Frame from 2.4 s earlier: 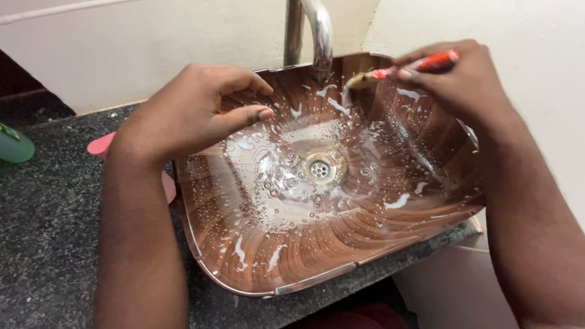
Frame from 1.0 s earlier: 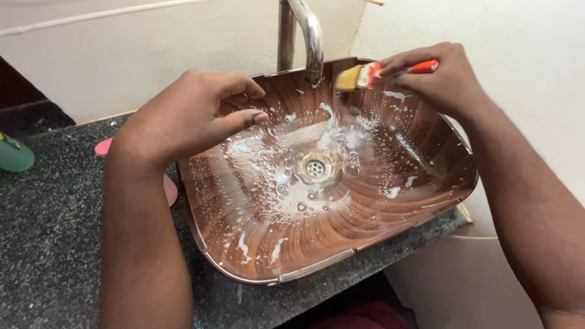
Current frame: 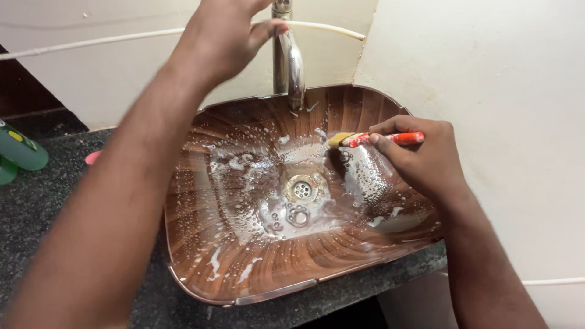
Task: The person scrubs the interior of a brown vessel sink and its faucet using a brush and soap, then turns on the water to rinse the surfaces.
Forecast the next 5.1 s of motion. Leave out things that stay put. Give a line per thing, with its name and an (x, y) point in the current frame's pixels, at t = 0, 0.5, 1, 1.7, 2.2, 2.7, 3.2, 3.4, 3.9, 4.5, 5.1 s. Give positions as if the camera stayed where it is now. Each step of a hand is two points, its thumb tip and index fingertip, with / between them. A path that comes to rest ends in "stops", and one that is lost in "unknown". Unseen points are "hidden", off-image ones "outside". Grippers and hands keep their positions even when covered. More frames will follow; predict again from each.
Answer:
red-handled paintbrush: (375, 140) (358, 156) (316, 184) (291, 176) (386, 144) (315, 211) (314, 143) (301, 190) (297, 149) (303, 135) (339, 120)
right hand: (373, 142)/(371, 136) (360, 154)/(360, 149) (333, 187)/(320, 181) (311, 176)/(301, 174) (386, 147)/(383, 147) (336, 208)/(323, 204) (321, 143)/(315, 142) (319, 181)/(316, 184) (311, 155)/(306, 150) (311, 139)/(305, 134) (342, 128)/(343, 123)

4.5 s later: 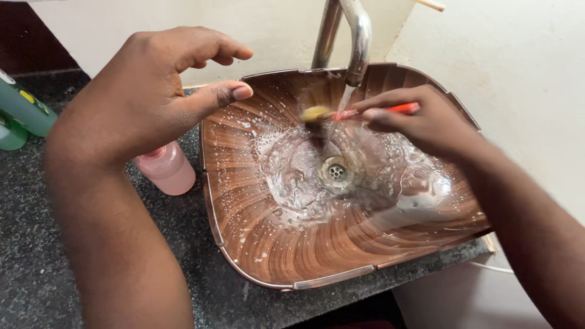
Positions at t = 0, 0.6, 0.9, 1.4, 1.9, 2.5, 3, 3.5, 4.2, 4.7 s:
red-handled paintbrush: (360, 113) (397, 100) (359, 171) (367, 107) (375, 114) (319, 203) (332, 120) (316, 107) (259, 78) (263, 142)
left hand: (246, 97)/(245, 50) (244, 99)/(241, 53) (239, 99)/(240, 54) (242, 101)/(240, 57) (233, 97)/(232, 53) (233, 97)/(227, 55) (232, 99)/(224, 55) (228, 95)/(220, 54) (221, 89)/(216, 45) (220, 90)/(213, 48)
right hand: (372, 118)/(361, 112) (402, 109)/(399, 105) (387, 167)/(375, 163) (377, 116)/(370, 110) (388, 112)/(381, 108) (335, 178)/(333, 196) (334, 124)/(336, 126) (326, 83)/(319, 105) (249, 67)/(256, 68) (272, 141)/(262, 139)

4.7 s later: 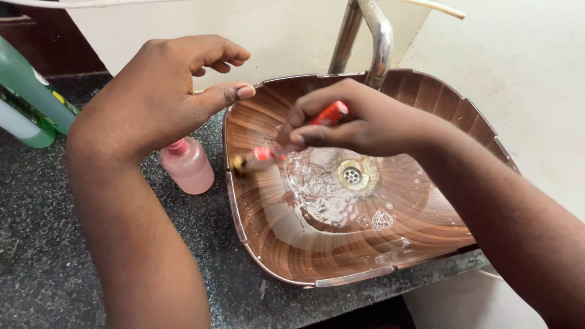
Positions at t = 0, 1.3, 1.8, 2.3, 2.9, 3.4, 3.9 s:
red-handled paintbrush: (287, 143) (342, 110) (361, 192) (314, 186) (313, 216) (397, 234) (475, 161)
left hand: (248, 94)/(243, 55) (253, 97)/(248, 59) (253, 98)/(247, 61) (255, 101)/(247, 63) (269, 98)/(261, 66) (275, 102)/(266, 69) (281, 110)/(273, 80)
right hand: (297, 143)/(285, 141) (340, 108)/(345, 112) (367, 203)/(354, 197) (328, 160)/(313, 175) (325, 214)/(311, 221) (414, 212)/(418, 214) (483, 152)/(478, 157)

